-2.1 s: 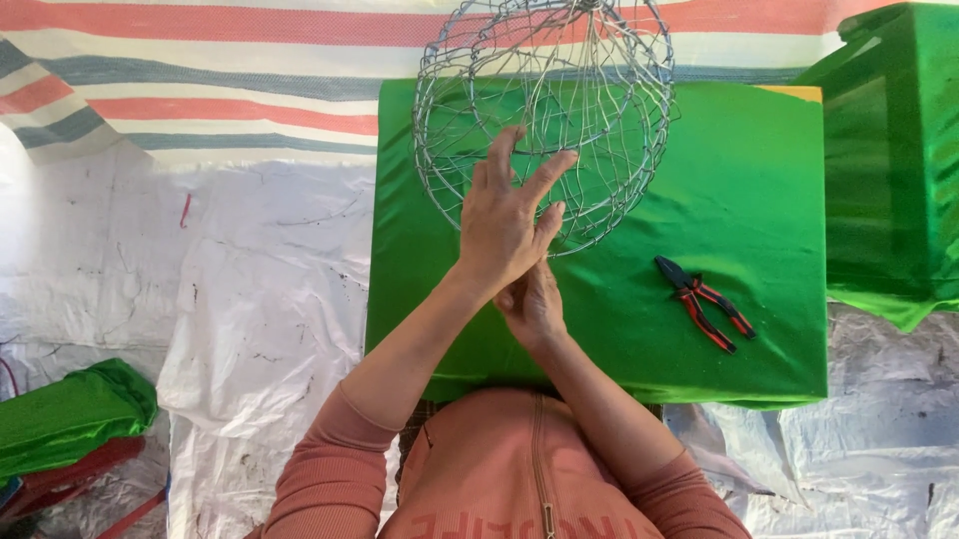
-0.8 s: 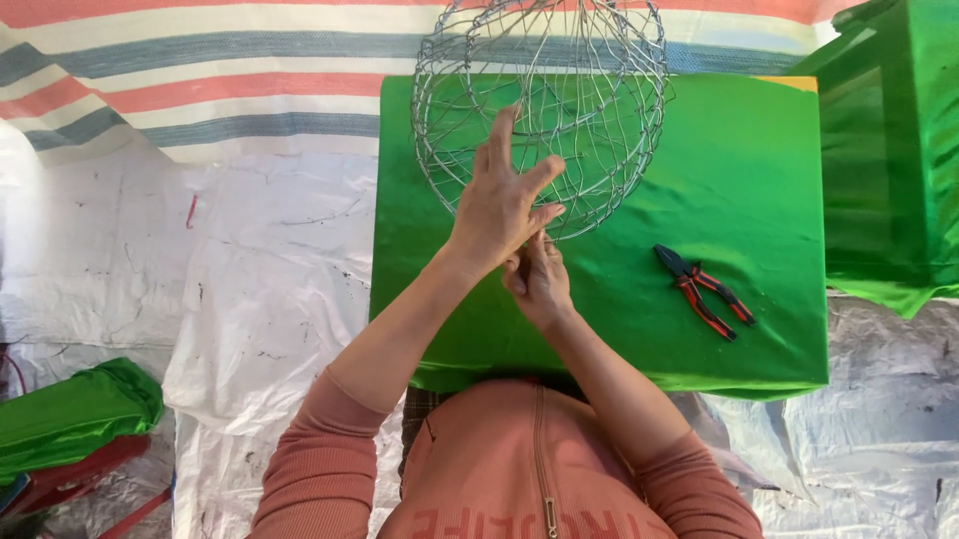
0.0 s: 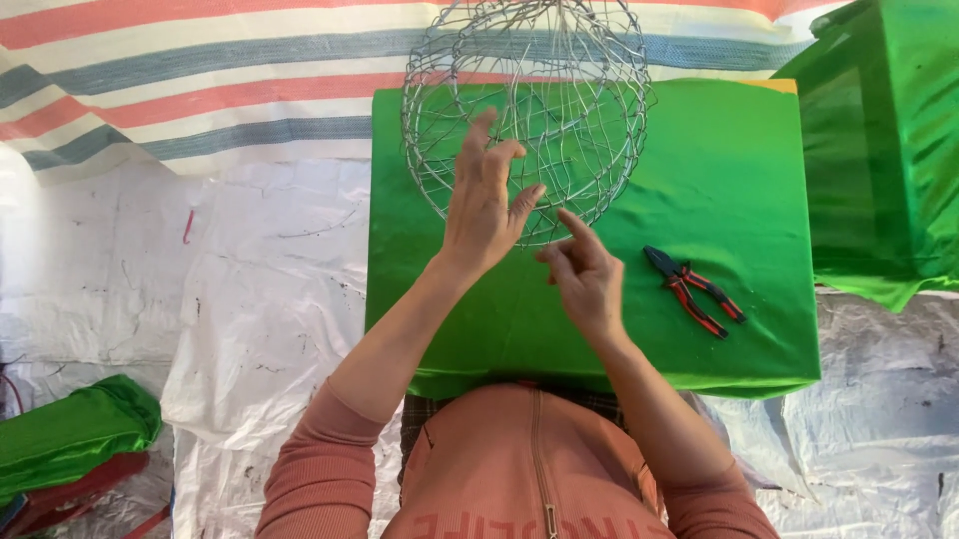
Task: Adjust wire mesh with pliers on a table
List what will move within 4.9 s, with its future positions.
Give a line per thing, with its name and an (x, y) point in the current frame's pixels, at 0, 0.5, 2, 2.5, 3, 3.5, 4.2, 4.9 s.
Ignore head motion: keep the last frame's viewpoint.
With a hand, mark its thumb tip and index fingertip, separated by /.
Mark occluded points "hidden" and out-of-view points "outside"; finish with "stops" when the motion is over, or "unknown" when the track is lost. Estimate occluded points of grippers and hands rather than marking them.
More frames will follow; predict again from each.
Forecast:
silver wire mesh basket: (526, 114) (523, 118) (519, 116) (516, 118) (518, 120) (521, 120) (503, 122) (496, 115)
red and black pliers: (686, 283) (686, 283) (683, 282) (690, 289) (594, 285) (568, 268) (536, 269) (543, 295)
left hand: (544, 180)/(522, 149) (555, 225)/(533, 203) (521, 223)/(520, 217) (524, 239)/(525, 237) (517, 263)/(526, 245) (538, 243)/(549, 219) (497, 239)/(516, 244) (512, 235)/(497, 220)
right hand: (552, 252)/(560, 211) (642, 302)/(642, 282) (687, 324)/(705, 307) (715, 303)/(702, 300) (619, 353)/(612, 336) (619, 327)/(596, 316) (603, 311)/(560, 296) (582, 368)/(549, 326)

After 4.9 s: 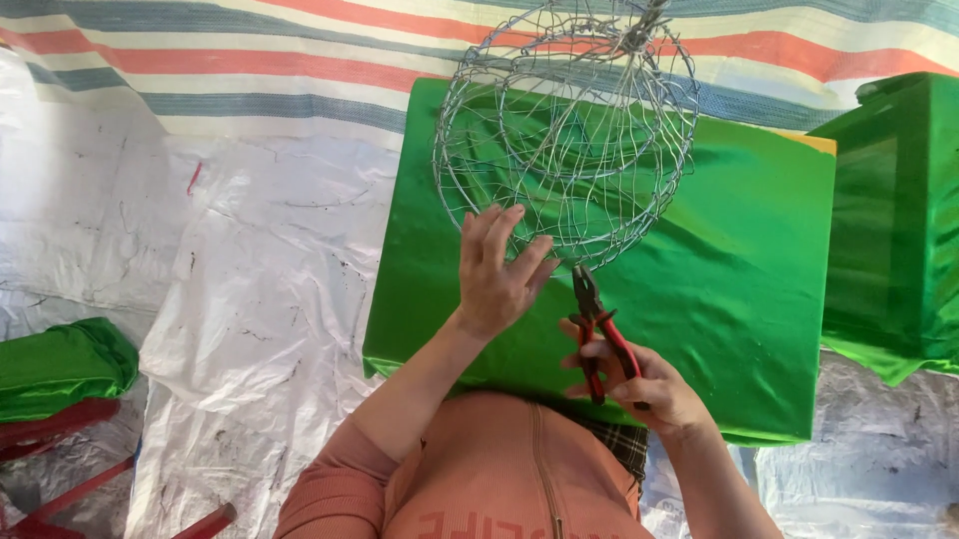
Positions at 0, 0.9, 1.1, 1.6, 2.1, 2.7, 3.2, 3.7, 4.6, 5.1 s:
red and black pliers: (599, 328) (619, 330) (641, 326) (689, 323) (699, 325) stops
left hand: (559, 254)/(546, 237) (548, 229)/(558, 224) (544, 226)/(562, 218) (568, 237)/(561, 180) (580, 217)/(556, 217) (569, 204)/(557, 213) (574, 192)/(573, 201) (585, 189)/(562, 171) (554, 187)/(564, 167) (576, 191)/(576, 124)
right hand: (612, 401)/(584, 352) (618, 400)/(599, 347) (634, 396)/(625, 346) (672, 367)/(689, 342) (573, 206)/(609, 183) (559, 196)/(580, 164) (580, 185)/(580, 163) (578, 246)/(584, 230) (547, 219)/(559, 223) (571, 263)/(561, 248)

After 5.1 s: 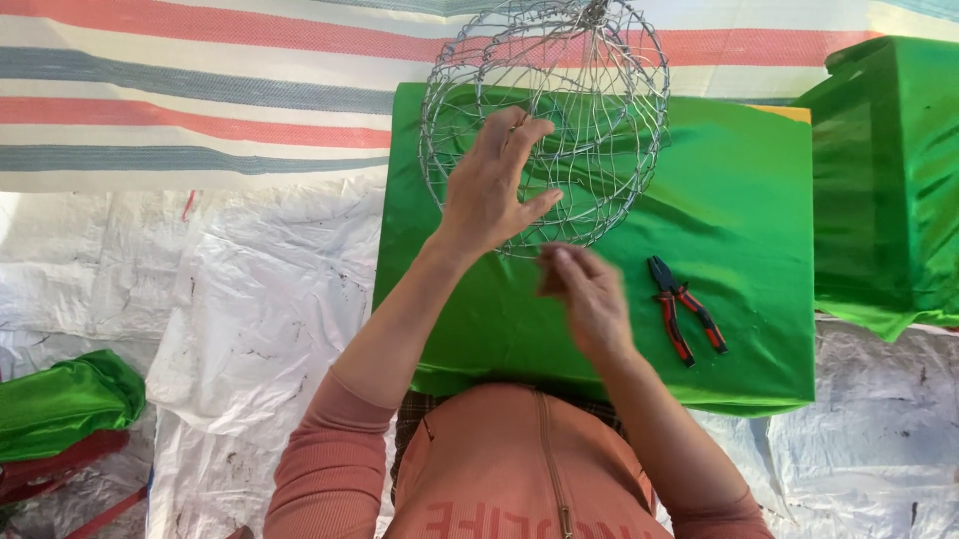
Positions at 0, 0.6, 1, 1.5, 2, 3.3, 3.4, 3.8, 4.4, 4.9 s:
left hand: (557, 189)/(549, 123) (557, 193)/(568, 142) (550, 190)/(563, 140) (547, 190)/(564, 142) (547, 187)/(564, 143) (562, 182)/(564, 135) (562, 181)/(565, 135) (592, 177)/(554, 149) (572, 172)/(558, 143) (573, 172)/(559, 146)
right hand: (558, 259)/(547, 246) (556, 226)/(558, 207) (546, 217)/(532, 204) (544, 224)/(532, 219) (547, 219)/(533, 229) (548, 245)/(581, 198) (548, 245)/(577, 199) (540, 243)/(581, 196) (552, 244)/(570, 186) (574, 217)/(578, 207)

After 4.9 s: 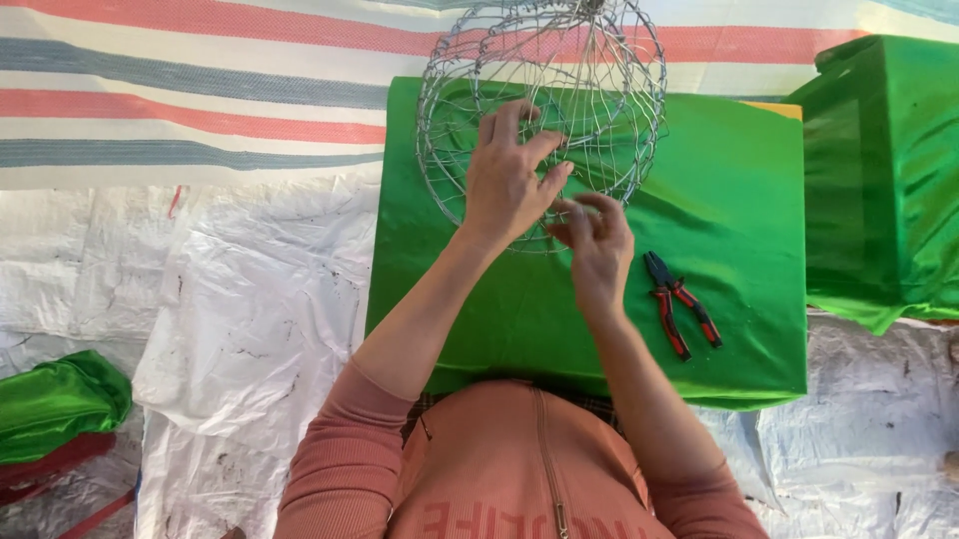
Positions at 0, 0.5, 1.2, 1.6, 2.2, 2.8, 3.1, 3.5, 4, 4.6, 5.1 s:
left hand: (570, 163)/(557, 138) (565, 155)/(553, 144) (564, 158)/(555, 145) (567, 157)/(556, 141) (566, 147)/(550, 141) (564, 140)/(551, 139) (567, 142)/(561, 135) (569, 179)/(571, 130) (520, 180)/(530, 157) (490, 281)/(494, 271) (489, 279)/(481, 249)
right hand: (571, 209)/(574, 200) (582, 210)/(575, 191) (563, 195)/(552, 166) (549, 191)/(536, 179) (544, 198)/(539, 169) (540, 207)/(540, 164) (561, 236)/(571, 194) (566, 250)/(558, 242) (575, 262)/(570, 248) (556, 285)/(551, 272) (544, 275)/(546, 249)

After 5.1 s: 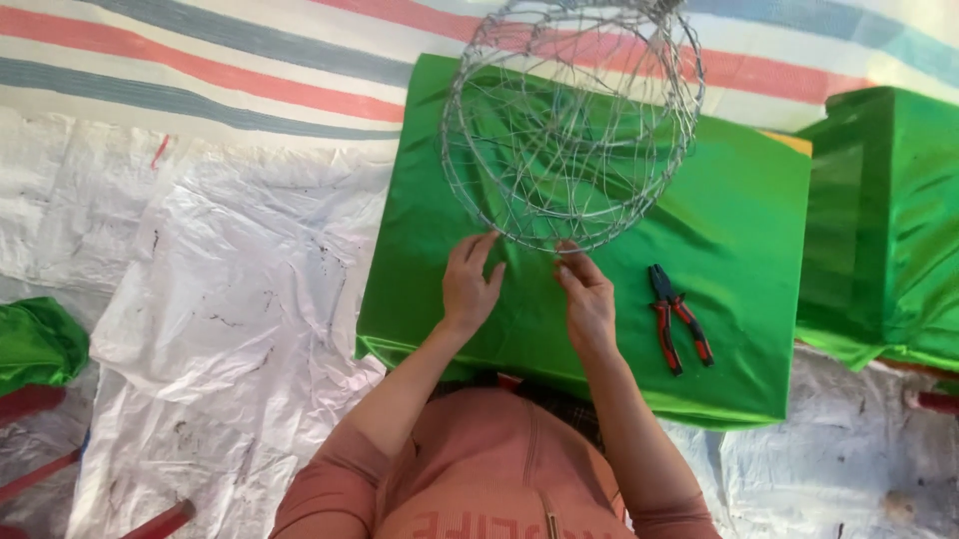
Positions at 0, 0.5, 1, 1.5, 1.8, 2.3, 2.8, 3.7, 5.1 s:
silver wire mesh basket: (571, 117) (582, 93) (587, 101) (599, 92) (615, 85) (623, 85) (616, 82) (620, 77) (609, 70)
left hand: (501, 267)/(499, 235) (536, 242)/(515, 223) (531, 259)/(533, 250) (565, 239)/(583, 218) (602, 216)/(601, 212) (605, 197)/(613, 180) (602, 188)/(596, 184) (599, 168)/(592, 181) (633, 170)/(601, 139)
right hand: (560, 270)/(566, 244) (575, 251)/(584, 220) (566, 259)/(580, 229) (551, 258)/(578, 225) (551, 240)/(604, 203) (559, 206)/(598, 179) (577, 214)/(579, 188) (591, 221)/(604, 190) (604, 215)/(604, 195)

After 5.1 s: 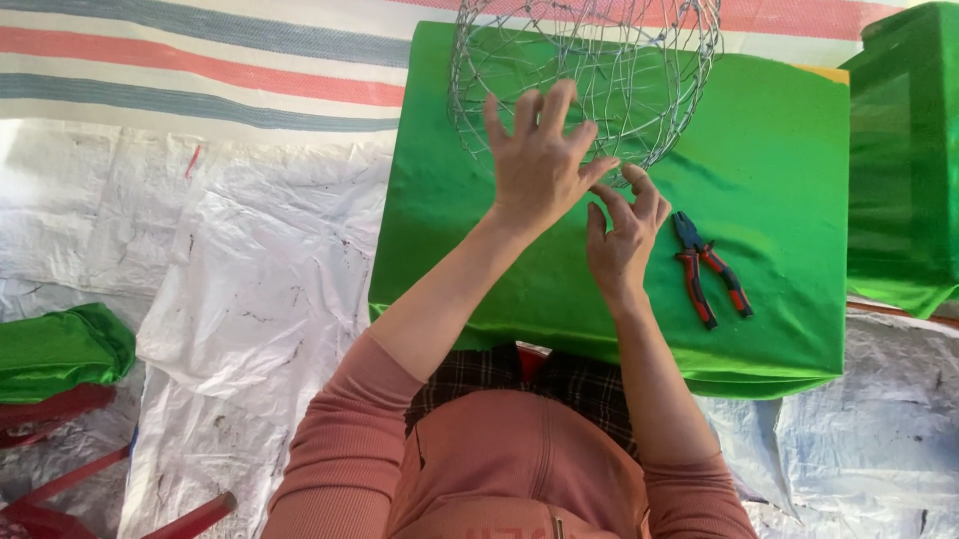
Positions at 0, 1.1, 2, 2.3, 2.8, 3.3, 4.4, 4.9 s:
silver wire mesh basket: (584, 63) (581, 89) (580, 91) (578, 80) (572, 87) (563, 86) (541, 87) (537, 89)
left hand: (616, 158)/(581, 129) (590, 141)/(570, 135) (595, 141)/(574, 145) (579, 135)/(557, 137) (573, 156)/(544, 141) (549, 107)/(521, 116) (488, 113)/(469, 123) (492, 122)/(469, 135)
right hand: (597, 205)/(594, 185) (564, 198)/(599, 188) (543, 169)/(568, 141) (574, 193)/(581, 182) (602, 181)/(620, 155) (644, 172)/(647, 158) (580, 192)/(621, 165) (582, 189)/(603, 179)

